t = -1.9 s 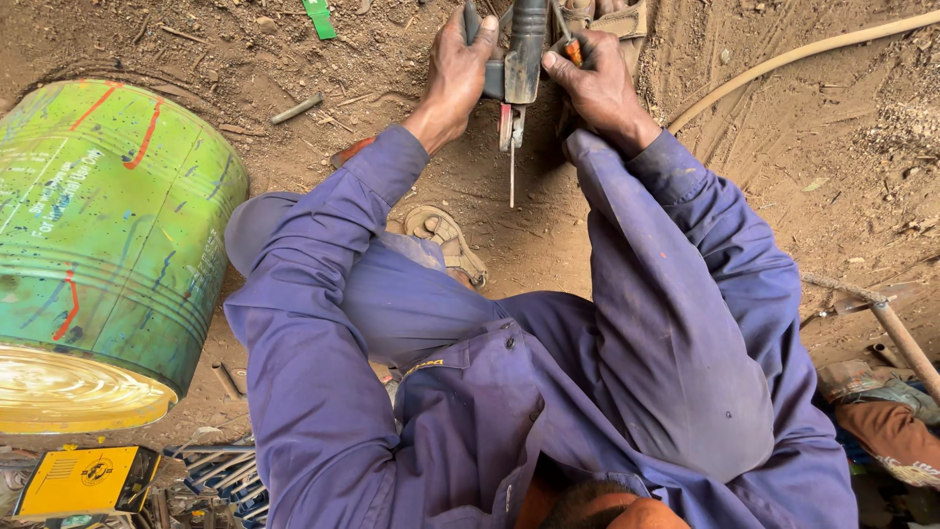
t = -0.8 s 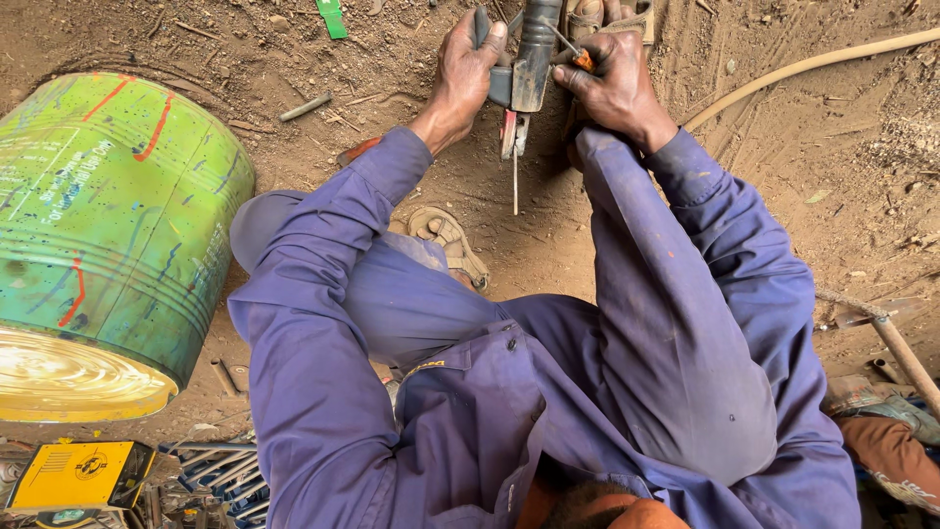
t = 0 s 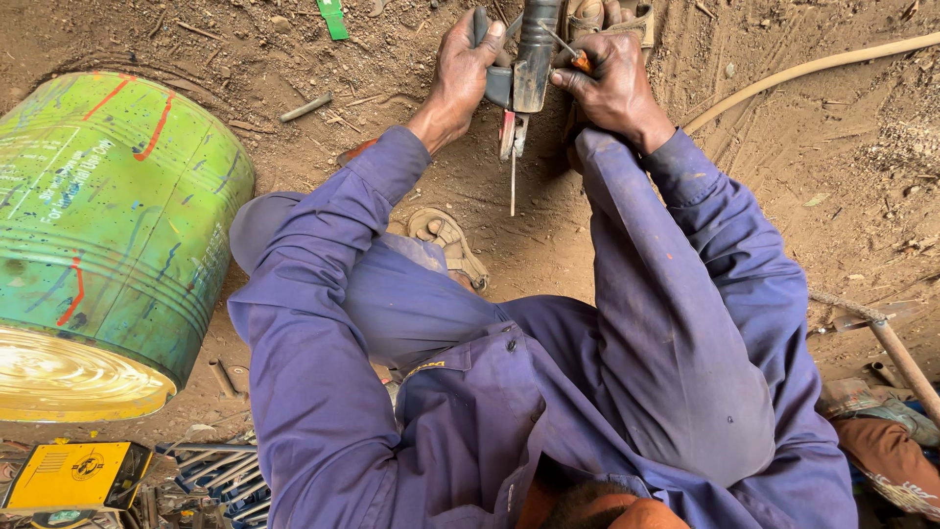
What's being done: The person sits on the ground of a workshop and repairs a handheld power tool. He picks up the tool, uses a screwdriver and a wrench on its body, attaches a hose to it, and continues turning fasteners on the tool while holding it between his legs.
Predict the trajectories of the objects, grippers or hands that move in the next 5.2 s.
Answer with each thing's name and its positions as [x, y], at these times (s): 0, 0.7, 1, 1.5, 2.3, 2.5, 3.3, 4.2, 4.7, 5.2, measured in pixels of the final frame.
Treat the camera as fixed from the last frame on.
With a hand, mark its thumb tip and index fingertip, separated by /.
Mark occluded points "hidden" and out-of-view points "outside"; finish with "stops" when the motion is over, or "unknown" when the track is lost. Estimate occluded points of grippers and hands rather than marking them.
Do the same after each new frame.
black welding electrode holder: [530, 73] [530, 76] [531, 74] [524, 72] [526, 73] [522, 71] [516, 73] [532, 100] [522, 32] [407, 6]
orange-handled screwdriver: [580, 60] [587, 52] [591, 52] [583, 50] [582, 48] [583, 50] [568, 53] [596, 17] [594, 26] [592, 41]
left hand: [496, 26]/[501, 40] [497, 24]/[503, 38] [498, 24]/[503, 39] [489, 22]/[496, 24] [491, 22]/[497, 28] [489, 21]/[495, 23] [526, 66]/[489, 22] [520, 72]/[515, 40] [515, 97]/outside [386, 51]/outside
right hand: [552, 76]/[560, 67] [549, 64]/[561, 64] [550, 74]/[558, 65] [545, 69]/[557, 64] [545, 57]/[556, 63] [543, 65]/[549, 61] [542, 62]/[557, 69] [563, 9]/[566, 7] outside [546, 30]/[533, 37]

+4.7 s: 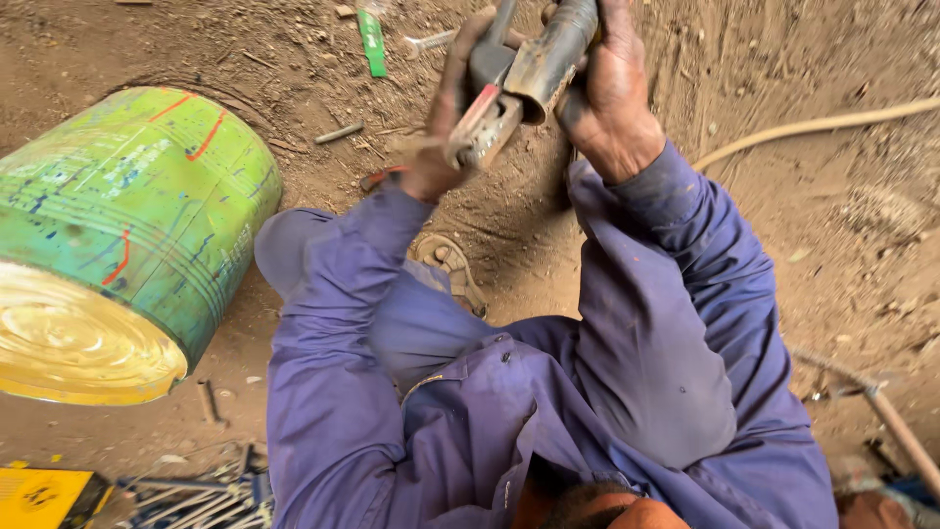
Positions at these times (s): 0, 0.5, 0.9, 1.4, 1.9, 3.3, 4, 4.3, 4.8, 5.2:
black welding electrode holder: [538, 73] [449, 39] [444, 112] [439, 129] [438, 135] [438, 128] [440, 129] [435, 129] [422, 144] [427, 136]
orange-handled screwdriver: [598, 75] [597, 77] [512, 144] [496, 151] [502, 149] [497, 140] [493, 141] [495, 136] [513, 126] [500, 139]
left hand: [529, 124]/[489, 16] [429, 70]/[421, 26] [398, 130]/[431, 68] [393, 100]/[435, 75] [383, 106]/[421, 83] [402, 120]/[427, 75] [405, 119]/[417, 72] [424, 123]/[416, 97] [421, 129]/[407, 115] [422, 115]/[412, 104]
right hand: outside [560, 66]/[548, 74] [481, 183]/[492, 138] [460, 194]/[484, 164] [468, 190]/[500, 168] [463, 175]/[492, 166] [461, 175]/[483, 163] [464, 175]/[480, 155] [480, 141]/[489, 136] [461, 145]/[466, 134]

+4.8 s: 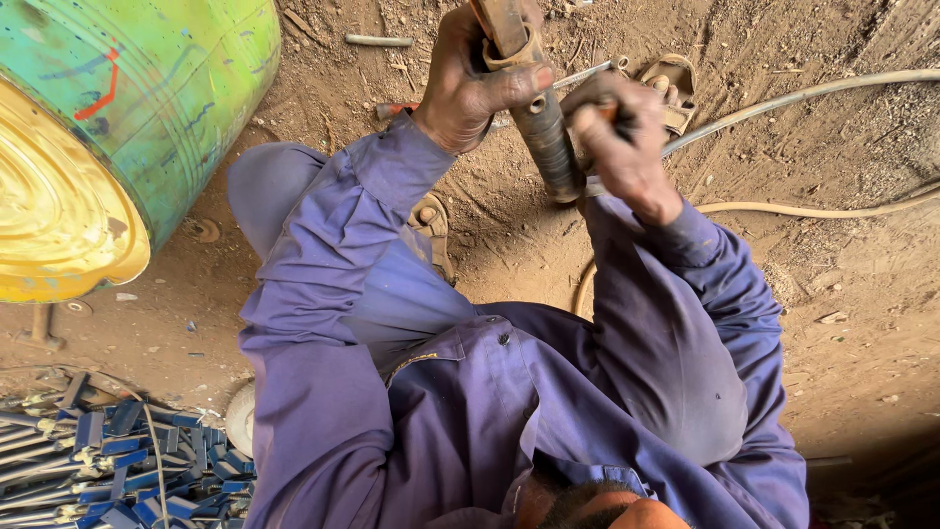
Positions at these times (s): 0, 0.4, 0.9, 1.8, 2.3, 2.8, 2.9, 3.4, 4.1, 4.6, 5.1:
black welding electrode holder: [532, 96] [534, 88] [536, 87] [538, 79] [538, 78] [534, 79] [535, 78] [537, 77] [537, 78] [540, 78] [558, 25]
orange-handled screwdriver: [607, 113] [627, 123] [596, 116] [582, 123] [572, 114] [576, 119] [577, 114] [583, 102] [575, 125] [577, 119] [612, 87]
left hand: [543, 79]/[525, 57] [546, 64]/[530, 46] [555, 64]/[539, 62] [565, 56]/[547, 46] [565, 57]/[544, 52] [562, 55]/[545, 45] [564, 55]/[546, 48] [563, 54]/[547, 43] [565, 58]/[549, 47] [568, 61]/[550, 50] [588, 41]/[571, 31]
right hand: [573, 116]/[570, 113] [580, 113]/[592, 105] [551, 108]/[563, 97] [555, 96]/[570, 88] [540, 92]/[585, 105] [557, 101]/[564, 89] [559, 98]/[569, 87] [546, 109]/[575, 97] [560, 96]/[574, 92] [559, 93]/[581, 95] [596, 78]/[602, 76]

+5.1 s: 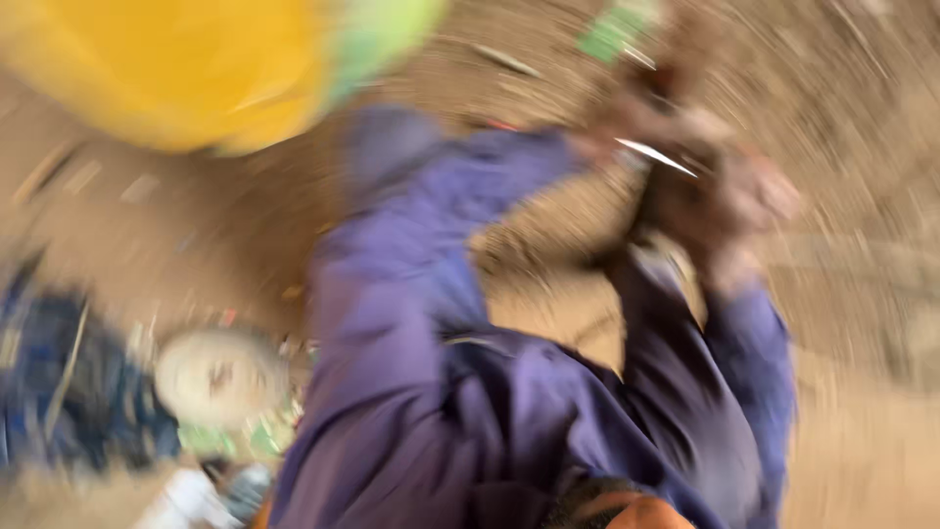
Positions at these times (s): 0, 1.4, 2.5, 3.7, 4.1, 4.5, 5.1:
black welding electrode holder: [673, 110] [686, 95] [659, 104] [667, 102] [666, 92] stops
orange-handled screwdriver: [699, 176] [742, 129] [738, 166] [742, 165] [722, 177] [734, 187] [733, 184]
left hand: [696, 131]/[678, 120] [733, 111]/[707, 79] [701, 100]/[666, 91] [713, 98]/[681, 82] [718, 100]/[678, 77] [719, 101]/[682, 70] [717, 102]/[691, 57]
right hand: [686, 165]/[694, 164] [706, 124]/[725, 139] [735, 182]/[748, 163] [742, 173]/[747, 159] [742, 180]/[735, 171] [733, 184]/[748, 181] [723, 186]/[748, 184]

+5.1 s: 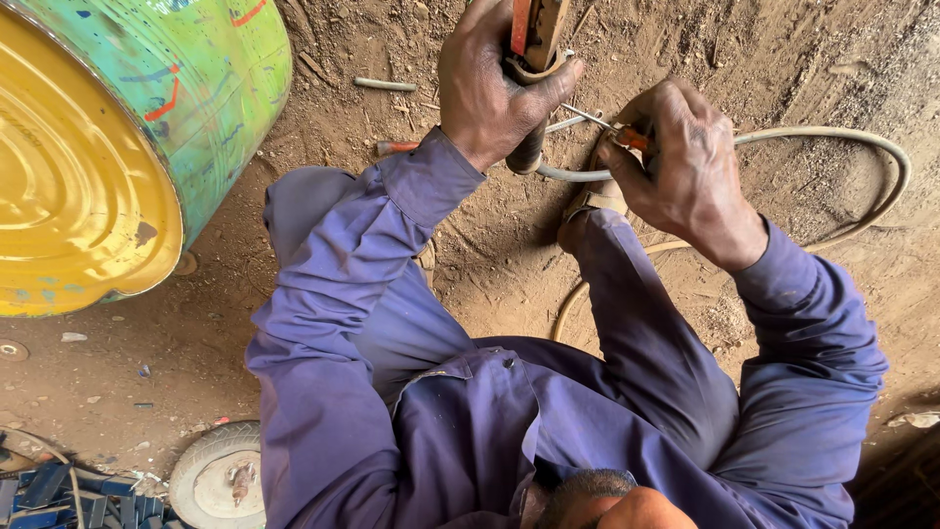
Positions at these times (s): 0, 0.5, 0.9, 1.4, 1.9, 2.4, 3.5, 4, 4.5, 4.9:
orange-handled screwdriver: [626, 135] [613, 131] [621, 128] [621, 135] [623, 136] [618, 140] [604, 142] stops
left hand: [580, 68]/[541, 34] [576, 71]/[539, 32] [577, 72]/[541, 31] [577, 74]/[539, 36] [574, 75]/[539, 33] [575, 78]/[540, 45] [580, 85]/[549, 29] [579, 94]/[545, 30] [569, 87]/[532, 45] [563, 98]/[533, 40]
right hand: [617, 140]/[639, 130] [616, 125]/[615, 130] [612, 131]/[630, 123] [612, 133]/[634, 128] [609, 131]/[627, 130] [595, 140]/[622, 137] [596, 141]/[596, 144] [590, 144]/[592, 160] [602, 143]/[611, 134] [595, 138]/[598, 147]

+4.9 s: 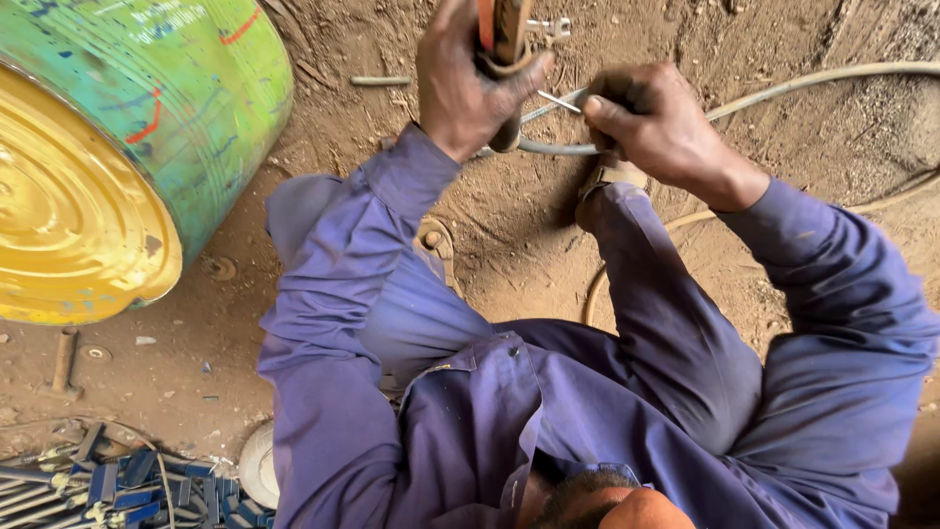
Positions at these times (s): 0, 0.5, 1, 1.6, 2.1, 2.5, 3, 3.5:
black welding electrode holder: [504, 62] [499, 61] [496, 55] [494, 62] [497, 75] [504, 60] [525, 42] [531, 44]
orange-handled screwdriver: [590, 115] [580, 109] [593, 107] [577, 103] [578, 127] [595, 80] hidden hidden
left hand: [545, 70]/[511, 13] [549, 58]/[505, 6] [539, 55]/[502, 46] [536, 55]/[498, 49] [545, 77]/[505, 31] [527, 48]/[496, 38] [510, 31]/[499, 9] [497, 34]/[500, 30]
right hand: [585, 108]/[591, 117] [582, 113]/[584, 110] [599, 113]/[595, 102] [593, 114]/[584, 83] [579, 126]/[577, 123] [600, 87]/[593, 75] [503, 114]/[528, 38] [511, 105]/[525, 82]

